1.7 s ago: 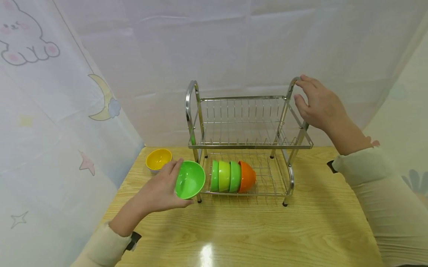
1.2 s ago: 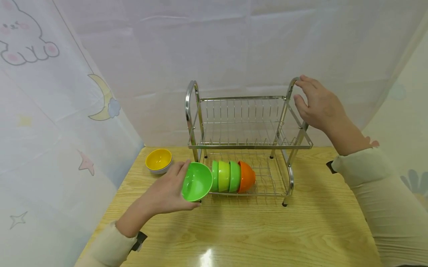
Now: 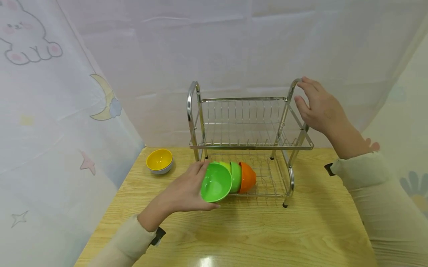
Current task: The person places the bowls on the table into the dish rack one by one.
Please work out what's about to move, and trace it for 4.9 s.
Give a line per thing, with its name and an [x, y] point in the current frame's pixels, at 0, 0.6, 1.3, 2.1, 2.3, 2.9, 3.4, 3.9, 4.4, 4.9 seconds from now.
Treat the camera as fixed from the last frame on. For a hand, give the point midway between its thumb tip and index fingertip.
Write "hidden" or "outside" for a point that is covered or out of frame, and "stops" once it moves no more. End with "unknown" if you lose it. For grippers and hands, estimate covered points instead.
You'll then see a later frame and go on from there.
green plastic bowl: [215, 182] [226, 182] [237, 181] [247, 181] [248, 182] [252, 184] [255, 184] [266, 179] [273, 176] [274, 176]
left hand: [219, 182] [229, 182] [239, 182] [251, 182] [252, 182] [256, 186] [251, 185] [236, 179] [222, 149] [215, 114]
right hand: [303, 87] [306, 107] [270, 167] [259, 171] [260, 170] [262, 172] [263, 171] [272, 167] [276, 165] [276, 164]

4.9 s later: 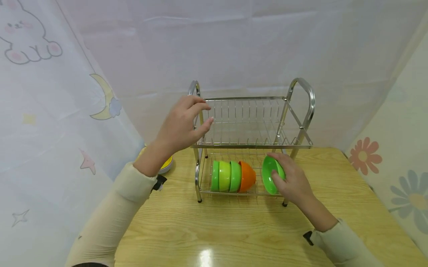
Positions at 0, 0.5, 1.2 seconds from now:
green plastic bowl: [274, 175] [271, 176] [263, 177]
left hand: [215, 114] [210, 93] [211, 84]
right hand: [275, 163] [270, 164] [262, 164]

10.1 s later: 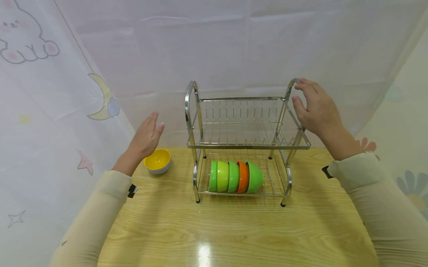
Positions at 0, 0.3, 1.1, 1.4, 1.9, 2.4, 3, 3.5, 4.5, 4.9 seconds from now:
left hand: [164, 117] [160, 125] [160, 141] [160, 147] [162, 154] [162, 158] [161, 160] [161, 160] [162, 156] [160, 153]

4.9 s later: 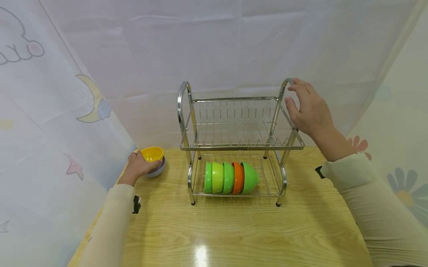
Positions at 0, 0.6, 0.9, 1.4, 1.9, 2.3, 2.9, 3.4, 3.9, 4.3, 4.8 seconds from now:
yellow plastic bowl: [152, 156] [151, 154] [152, 153] [154, 152] [155, 153] [157, 155] [160, 161] [170, 168] [183, 175] [198, 178] [216, 182]
left hand: [153, 156] [153, 155] [154, 154] [155, 153] [157, 154] [158, 156] [162, 161] [172, 168] [186, 175] [202, 178] [221, 183]
right hand: [293, 92] [294, 92] [294, 92] [293, 92] [294, 92] [294, 92] [293, 91] [297, 98] [286, 141] [259, 170] [242, 174]

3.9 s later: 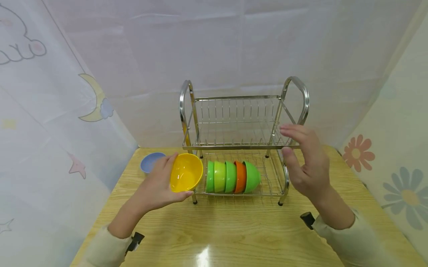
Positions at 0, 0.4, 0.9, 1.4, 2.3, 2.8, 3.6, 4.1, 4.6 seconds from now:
yellow plastic bowl: [185, 174] [201, 177] [219, 181] [232, 183] [241, 183] [244, 183] [260, 178] [271, 175] [272, 173]
left hand: [188, 174] [204, 177] [223, 182] [235, 184] [244, 182] [243, 179] [227, 176] [207, 149] [199, 116]
right hand: [289, 139] [262, 169] [245, 173] [242, 172] [251, 171] [253, 171] [266, 167] [275, 164] [276, 163]

